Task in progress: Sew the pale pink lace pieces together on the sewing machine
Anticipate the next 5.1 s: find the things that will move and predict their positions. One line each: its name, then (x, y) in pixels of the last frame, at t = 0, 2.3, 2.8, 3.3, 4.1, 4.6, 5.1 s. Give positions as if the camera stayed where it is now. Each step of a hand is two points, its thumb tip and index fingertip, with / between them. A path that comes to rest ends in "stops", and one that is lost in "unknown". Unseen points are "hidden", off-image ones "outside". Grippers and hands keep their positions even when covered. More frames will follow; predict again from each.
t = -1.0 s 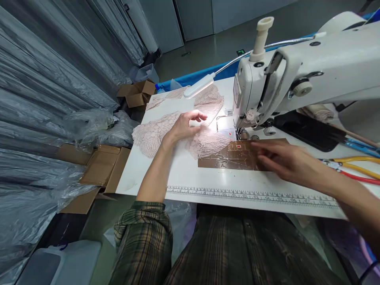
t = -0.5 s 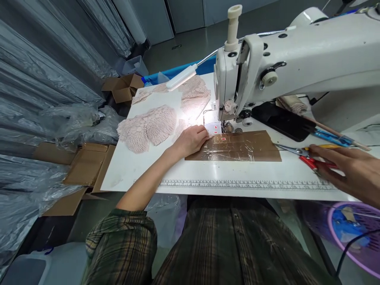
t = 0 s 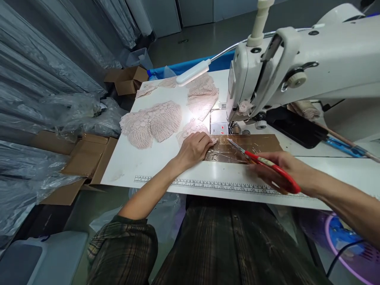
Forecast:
pale pink lace piece: (194, 133) (203, 127) (203, 127) (206, 129) stops
left hand: (213, 143)/(210, 147) (222, 128)/(223, 130) (218, 127)/(222, 127) (215, 122)/(220, 122) (214, 121)/(218, 123) (216, 124)/(219, 123) (217, 120)/(218, 123)

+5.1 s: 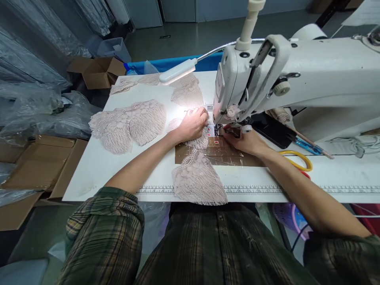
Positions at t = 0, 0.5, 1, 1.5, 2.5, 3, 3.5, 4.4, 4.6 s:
pale pink lace piece: (192, 132) (192, 134) (192, 133) (191, 132) (193, 133) (194, 131) (194, 135) (193, 123) (194, 121)
left hand: (203, 123)/(204, 125) (203, 122)/(205, 124) (203, 122)/(205, 123) (200, 125)/(205, 124) (199, 123)/(204, 123) (194, 118)/(200, 117) (197, 128)/(203, 129) (210, 134)/(213, 130) (211, 132)/(212, 129)

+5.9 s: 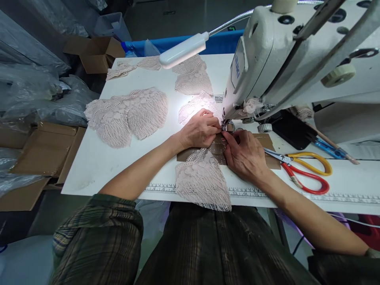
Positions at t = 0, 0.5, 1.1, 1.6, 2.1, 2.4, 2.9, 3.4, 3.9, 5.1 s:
pale pink lace piece: (202, 182) (202, 182) (205, 160) (205, 163) (202, 154) (186, 134) (186, 128) (187, 130) (188, 131) (209, 161)
left hand: (213, 131)/(217, 138) (210, 128)/(219, 130) (216, 164)/(214, 146) (221, 149)/(218, 149) (208, 138)/(197, 140) (181, 114)/(168, 110) (171, 108)/(159, 109) (174, 110)/(159, 111) (174, 112)/(159, 110) (232, 158)/(231, 146)
right hand: (227, 147)/(223, 135) (228, 147)/(223, 135) (237, 142)/(228, 139) (263, 158)/(255, 147) (217, 157)/(212, 139) (191, 138)/(193, 136) (205, 118)/(200, 124) (207, 127)/(205, 122) (214, 136)/(198, 116) (240, 160)/(231, 158)

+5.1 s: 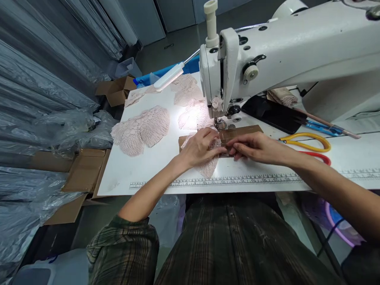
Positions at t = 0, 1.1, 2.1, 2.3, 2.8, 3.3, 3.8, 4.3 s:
pale pink lace piece: (204, 154) (197, 154) (197, 154) (197, 155) (197, 156) (197, 156) (197, 156) (206, 176)
left hand: (224, 150)/(221, 139) (213, 141)/(209, 135) (212, 143)/(209, 137) (212, 144)/(209, 138) (212, 145)/(211, 138) (212, 145)/(211, 137) (212, 145)/(211, 137) (214, 177)/(213, 164)
right hand: (230, 150)/(225, 150) (219, 143)/(218, 143) (217, 142)/(218, 143) (216, 141)/(220, 143) (218, 141)/(220, 142) (216, 142)/(222, 143) (218, 145)/(221, 144) (215, 173)/(218, 173)

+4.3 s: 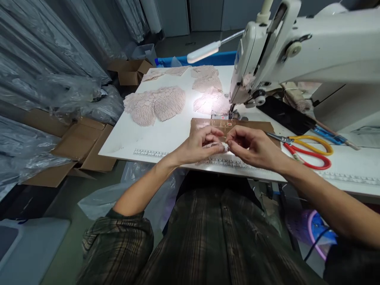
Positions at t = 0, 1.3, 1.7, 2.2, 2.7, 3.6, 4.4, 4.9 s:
pale pink lace piece: (216, 150) (204, 184) (207, 189) (206, 206) (211, 181) (219, 197) (218, 199) (217, 210)
left hand: (224, 150)/(224, 141) (214, 185)/(211, 181) (218, 189)/(214, 186) (213, 210)/(207, 205) (230, 179)/(215, 171) (225, 190)/(217, 189) (229, 201)/(226, 192) (224, 203)/(220, 202)
right hand: (226, 147)/(229, 148) (217, 180)/(218, 181) (218, 185)/(218, 184) (222, 208)/(219, 211) (233, 196)/(227, 174) (228, 194)/(230, 195) (231, 189)/(229, 190) (228, 198)/(227, 205)

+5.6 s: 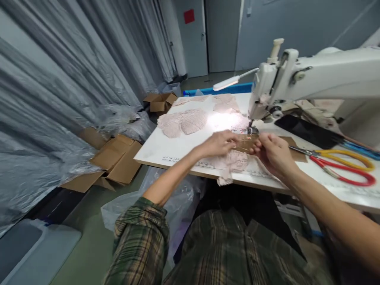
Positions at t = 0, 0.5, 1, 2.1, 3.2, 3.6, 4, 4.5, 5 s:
pale pink lace piece: (232, 162) (236, 160) (233, 154) (241, 151) (235, 156) (235, 152) (239, 143) (236, 147) (233, 144)
left hand: (235, 146)/(239, 147) (236, 161)/(233, 162) (233, 140)/(233, 139) (251, 146)/(251, 144) (237, 143)/(235, 147) (233, 141)/(232, 141) (230, 134)/(223, 136) (235, 136)/(229, 136) (229, 136)/(223, 137)
right hand: (257, 132)/(263, 144) (252, 126)/(260, 138) (247, 119)/(252, 131) (257, 116)/(261, 126) (248, 143)/(246, 148) (249, 138)/(245, 142) (249, 136)/(243, 141) (250, 133)/(244, 136) (243, 140)/(234, 144)

